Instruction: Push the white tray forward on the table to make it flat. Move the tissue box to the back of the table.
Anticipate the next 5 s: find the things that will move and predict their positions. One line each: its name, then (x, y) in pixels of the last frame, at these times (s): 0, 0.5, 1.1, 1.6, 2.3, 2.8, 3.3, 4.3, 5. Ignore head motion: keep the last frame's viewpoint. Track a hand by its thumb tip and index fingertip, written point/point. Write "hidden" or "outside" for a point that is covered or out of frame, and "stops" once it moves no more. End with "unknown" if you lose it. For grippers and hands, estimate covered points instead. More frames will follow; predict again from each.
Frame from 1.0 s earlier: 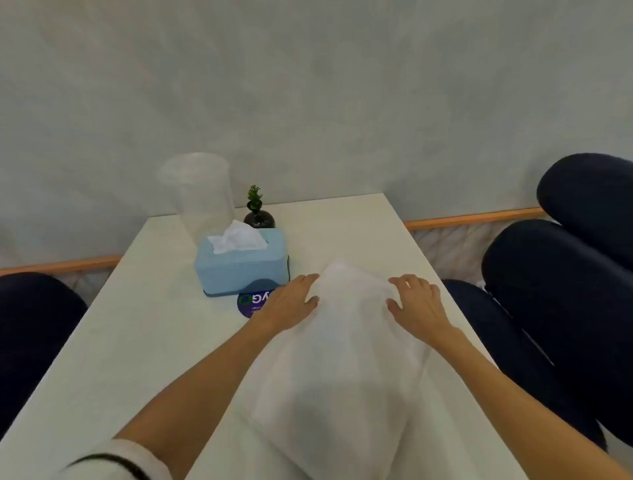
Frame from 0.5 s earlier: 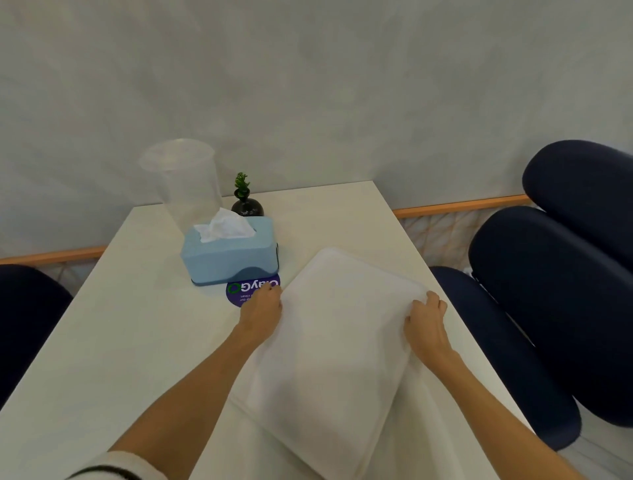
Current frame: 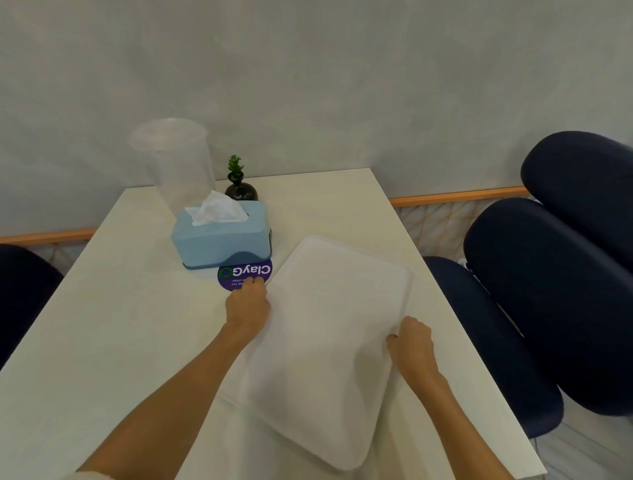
white plastic tray: (321, 341) (343, 321) (357, 289) (361, 288) (363, 280) stops
light blue tissue box: (223, 236) (223, 236) (223, 236) (223, 236) (223, 236) (225, 236) (277, 191) (335, 178) (333, 168)
left hand: (260, 293)/(256, 286) (273, 299)/(269, 304) (294, 271)/(291, 274) (300, 267)/(295, 271) (184, 230)/(167, 224) (186, 226)/(185, 235) (242, 188)/(233, 188) (316, 165)/(311, 173) (307, 157)/(292, 161)
right hand: (397, 334)/(397, 337) (415, 292)/(408, 296) (413, 252)/(409, 250) (399, 238)/(402, 229) (263, 224)/(269, 219) (250, 219)/(259, 227) (308, 179)/(314, 175) (356, 164)/(358, 167) (359, 159)/(369, 155)

